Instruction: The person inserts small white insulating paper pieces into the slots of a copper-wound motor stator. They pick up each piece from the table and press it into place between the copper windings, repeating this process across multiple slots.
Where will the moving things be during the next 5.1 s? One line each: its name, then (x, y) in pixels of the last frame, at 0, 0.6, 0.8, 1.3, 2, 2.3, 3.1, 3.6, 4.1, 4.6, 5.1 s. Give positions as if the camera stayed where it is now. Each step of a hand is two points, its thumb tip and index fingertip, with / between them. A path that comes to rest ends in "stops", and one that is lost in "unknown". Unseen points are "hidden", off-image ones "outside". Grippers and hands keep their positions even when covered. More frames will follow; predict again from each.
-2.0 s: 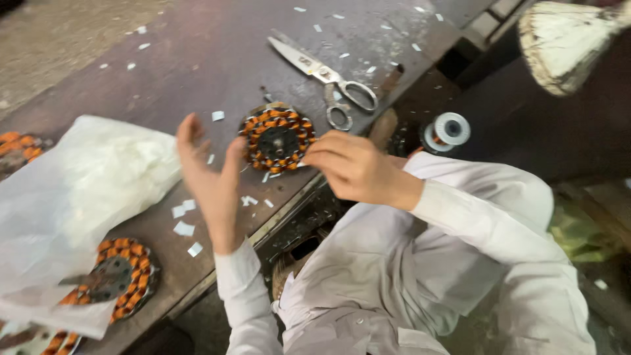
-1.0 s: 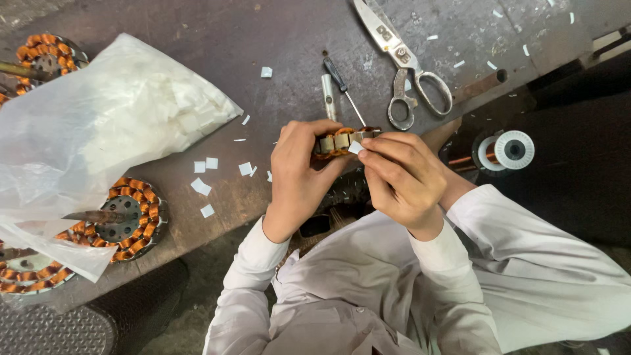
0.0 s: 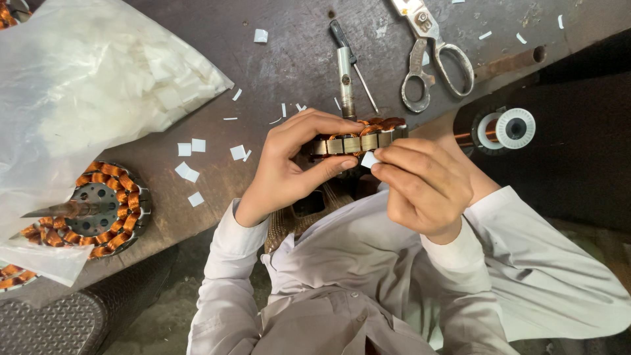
copper-wound motor stator with shaft: (355, 142) (357, 140) (356, 151) (360, 141) (359, 125) (352, 124) (362, 134) (352, 153) (328, 137) (323, 145) (343, 137)
small white insulating paper piece: (370, 160) (375, 149) (385, 156) (383, 149) (381, 140) (377, 137) (377, 144) hidden hidden hidden hidden
left hand: (352, 164)/(353, 129) (363, 159)/(363, 122) (366, 165)/(367, 128) (366, 158)/(364, 121) (370, 149)/(366, 112) (366, 147)/(363, 111) (384, 164)/(366, 121) (378, 190)/(352, 163) (361, 139)/(337, 115) (359, 139)/(326, 105) (361, 138)/(350, 104)
right hand: (386, 161)/(381, 162) (388, 166)/(382, 155) (402, 152)/(395, 153) (401, 148)/(396, 151) (400, 145)/(392, 145) (391, 152)/(380, 146) (391, 151)/(383, 146) (353, 203)/(377, 147) (304, 200)/(310, 181) (229, 167)/(222, 158) (351, 164)/(351, 154)

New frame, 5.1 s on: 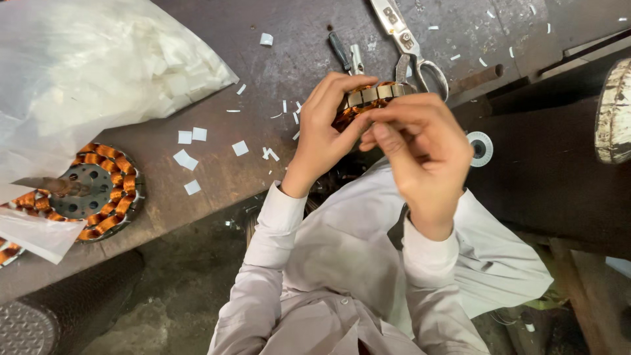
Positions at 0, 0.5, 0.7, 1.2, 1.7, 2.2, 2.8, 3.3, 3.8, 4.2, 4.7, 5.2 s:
copper-wound motor stator with shaft: (370, 101) (358, 100) (367, 100) (380, 108) (376, 106) (374, 106) (380, 100) (386, 100) (386, 106) (389, 128) (391, 131) (393, 97)
small white insulating paper piece: (240, 148) (296, 138) (323, 133) (404, 118) (391, 113) (384, 109) (391, 96) (378, 105) hidden hidden hidden hidden
left hand: (375, 113)/(369, 79) (366, 105)/(352, 75) (371, 103)/(355, 73) (373, 108)/(376, 87) (373, 116)/(373, 88) (375, 116)/(371, 87) (377, 117)/(374, 87) (387, 116)/(378, 84) (386, 121)/(381, 90) (398, 134)/(383, 113) (404, 159)/(387, 133) (381, 115)/(371, 105)
right hand: (377, 126)/(380, 115) (241, 162)/(227, 153) (249, 163)/(231, 153) (418, 118)/(427, 110) (416, 123)/(408, 115) (409, 116)/(398, 111) (391, 116)/(389, 101) (409, 126)/(406, 113) (416, 124)/(414, 111) (393, 145)/(415, 101) (399, 165)/(411, 125) (403, 112)/(410, 95)

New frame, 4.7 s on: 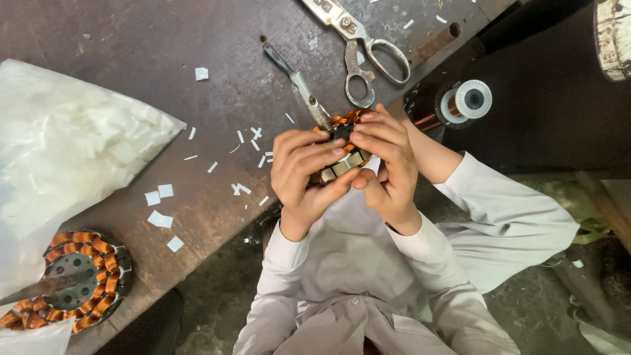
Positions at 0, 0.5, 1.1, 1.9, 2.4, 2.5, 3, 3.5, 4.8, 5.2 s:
copper-wound motor stator with shaft: (337, 148) (331, 113) (327, 115) (322, 117) (330, 118) (332, 119) (330, 112) (328, 111) (332, 106) (358, 105)
small white insulating paper piece: (175, 244) (175, 244) (175, 244) hidden hidden hidden (332, 126) (330, 123) (339, 103) hidden
left hand: (360, 171)/(332, 152) (330, 131)/(309, 129) (328, 131)/(311, 136) (319, 130)/(306, 125) (325, 133)/(309, 128) (327, 133)/(314, 129) (329, 132)/(318, 128) (327, 130)/(318, 129) (341, 123)/(307, 99) (355, 129)/(342, 94)
right hand: (352, 181)/(357, 136) (347, 123)/(341, 111) (342, 128)/(330, 118) (176, 247)/(166, 241) (188, 251)/(169, 250) (202, 253)/(174, 255) (355, 124)/(342, 121) (351, 126)/(343, 124) (353, 123)/(341, 112) (360, 125)/(357, 123)

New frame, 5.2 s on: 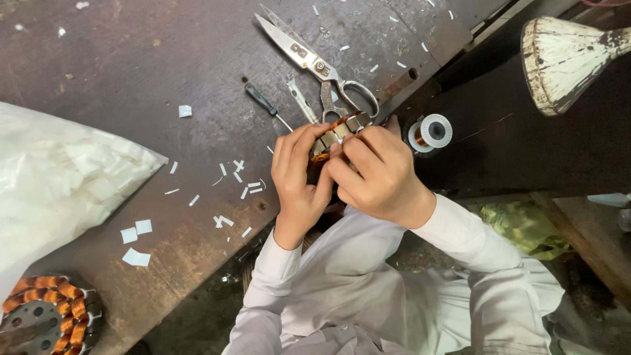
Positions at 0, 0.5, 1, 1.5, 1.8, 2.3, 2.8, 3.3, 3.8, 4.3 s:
copper-wound motor stator with shaft: (338, 136) (332, 164) (326, 164) (308, 156) (299, 155) (299, 167) (295, 174) (301, 182) (297, 196) (292, 184)
small white insulating paper piece: (144, 227) (144, 227) (144, 227) (144, 227) (144, 227) (144, 227) (144, 227) (183, 230) (230, 234) (288, 239)
left hand: (337, 157)/(323, 127) (352, 186)/(326, 168) (335, 186)/(306, 157) (325, 165)/(282, 159) (313, 165)/(283, 159) (307, 183)/(295, 179) (299, 189)/(290, 187) (296, 181)/(285, 179) (297, 198)/(281, 195) (310, 197)/(290, 190)
right hand: (342, 154)/(339, 152) (333, 197)/(343, 146) (325, 204)/(339, 136) (327, 171)/(342, 144) (314, 166)/(325, 154) (326, 171)/(321, 166) (325, 190)/(315, 182) (158, 263)/(148, 256) (183, 250)/(169, 253) (294, 253)/(294, 236)

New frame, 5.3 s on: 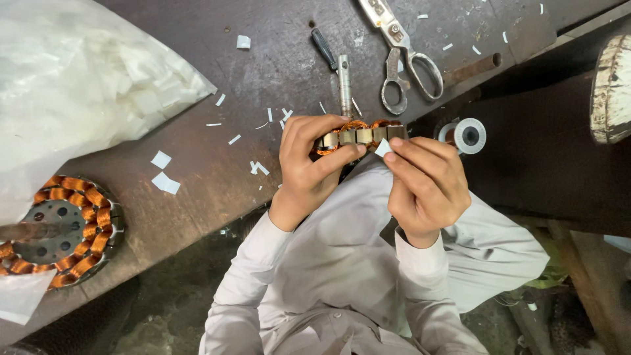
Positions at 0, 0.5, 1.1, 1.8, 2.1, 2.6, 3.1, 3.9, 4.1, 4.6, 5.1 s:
copper-wound motor stator with shaft: (359, 137) (371, 141) (374, 141) (381, 147) (383, 145) (386, 145) (391, 150) (378, 160) (370, 162) (366, 157) (383, 157)
small white insulating paper piece: (384, 148) (390, 156) (409, 153) (388, 162) (392, 155) (398, 155) (401, 161) (388, 179) hidden hidden hidden
left hand: (362, 148)/(359, 144) (370, 149)/(374, 148) (374, 149)/(377, 149) (381, 167)/(376, 132) (383, 163)/(377, 129) (390, 164)/(394, 127) (392, 169)/(404, 141) (386, 185)/(373, 149) (388, 193)/(375, 161) (380, 185)/(358, 154) (380, 183)/(379, 154)
right hand: (398, 150)/(395, 152) (406, 156)/(404, 157) (413, 150)/(422, 150) (398, 165)/(402, 167) (400, 165)/(399, 161) (400, 171)/(400, 155) (409, 168)/(408, 166) (382, 200)/(398, 138) (374, 207)/(393, 152) (359, 199)/(382, 146) (363, 208)/(397, 139)

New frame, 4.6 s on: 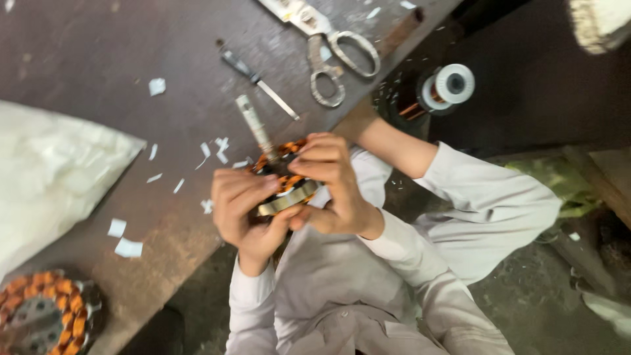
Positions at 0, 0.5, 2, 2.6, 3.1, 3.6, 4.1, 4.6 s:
copper-wound motor stator with shaft: (282, 183) (295, 179) (282, 191) (287, 143) (290, 143) (269, 143) (284, 138) (284, 143)
small white insulating paper piece: (133, 249) (133, 249) (133, 249) (133, 249) (133, 249) (133, 249) (215, 198) (345, 116)
left hand: (304, 207)/(269, 185) (301, 207)/(287, 180) (277, 192)/(269, 185) (292, 160)/(260, 128) (287, 157)/(271, 154) (270, 142)/(237, 140) (259, 139)/(254, 124) (252, 145)/(253, 133)
right hand: (290, 226)/(297, 166) (295, 234)/(303, 158) (286, 239)/(298, 174) (310, 147)/(326, 130) (318, 148)/(300, 141) (286, 122)/(274, 84) (110, 276)/(105, 264) (341, 139)/(349, 135)

